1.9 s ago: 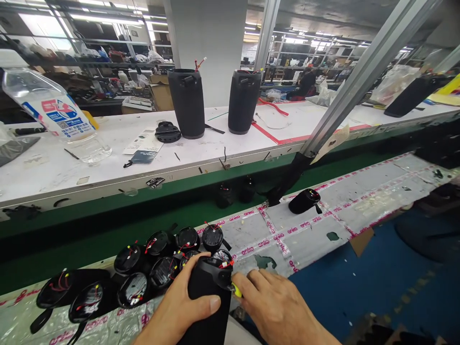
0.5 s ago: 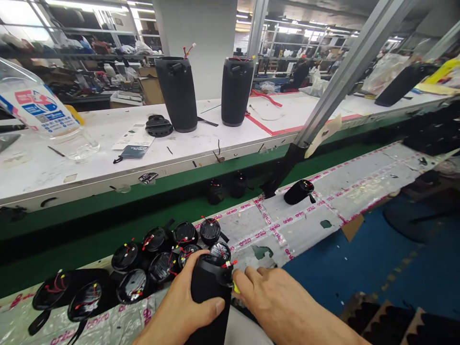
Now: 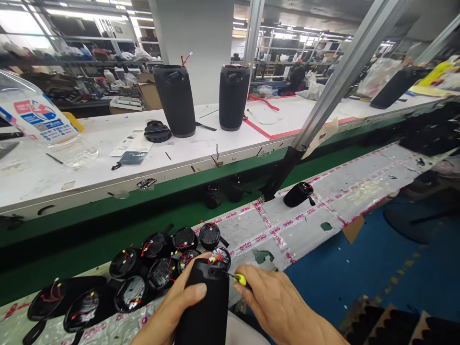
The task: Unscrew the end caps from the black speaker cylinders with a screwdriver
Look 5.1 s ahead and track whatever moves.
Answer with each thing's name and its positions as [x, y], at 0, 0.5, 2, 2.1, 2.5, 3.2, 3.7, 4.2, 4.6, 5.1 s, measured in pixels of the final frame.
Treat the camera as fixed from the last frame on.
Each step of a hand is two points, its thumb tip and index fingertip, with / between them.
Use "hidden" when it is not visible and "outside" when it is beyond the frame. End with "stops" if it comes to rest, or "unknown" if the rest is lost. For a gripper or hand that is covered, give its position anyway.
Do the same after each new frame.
black speaker cylinder: [205, 303] [197, 299] [165, 293] [178, 293] [192, 289] [196, 305] [199, 308] [202, 307] [202, 304] [205, 307]
yellow and black utility knife: [245, 283] [225, 292] hidden hidden [226, 292] [231, 289] [234, 295] [235, 288] [242, 283] [236, 287]
left hand: [203, 282]/[208, 256] [202, 280]/[197, 257] [172, 256]/[157, 247] [172, 260]/[170, 246] [178, 262]/[183, 244] [195, 282]/[197, 252] [206, 298]/[202, 255] [205, 289]/[206, 255] [200, 285]/[206, 257] [201, 287]/[206, 260]
right hand: [240, 282]/[240, 286] [225, 291]/[222, 293] unknown

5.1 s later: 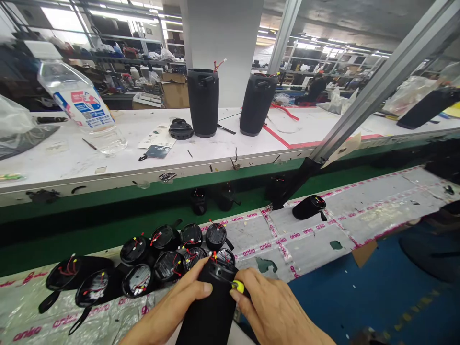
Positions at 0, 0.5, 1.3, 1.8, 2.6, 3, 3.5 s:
black speaker cylinder: [210, 304] [206, 306] [202, 309] [201, 309] [202, 311] [203, 310] [204, 308]
yellow and black utility knife: [242, 289] [241, 291] [238, 295] [239, 295] [237, 300] [235, 299] [230, 296]
left hand: [209, 283]/[213, 258] [218, 289]/[220, 263] [212, 295]/[216, 260] [214, 296]/[211, 257] [211, 296]/[202, 256] [214, 295]/[203, 255] [217, 287]/[204, 255]
right hand: [237, 290]/[235, 288] [240, 293]/[235, 291] [239, 297]/[232, 293] [242, 297]/[234, 293] [255, 309]/[240, 307] [252, 308]/[237, 305] [251, 306]/[233, 299]

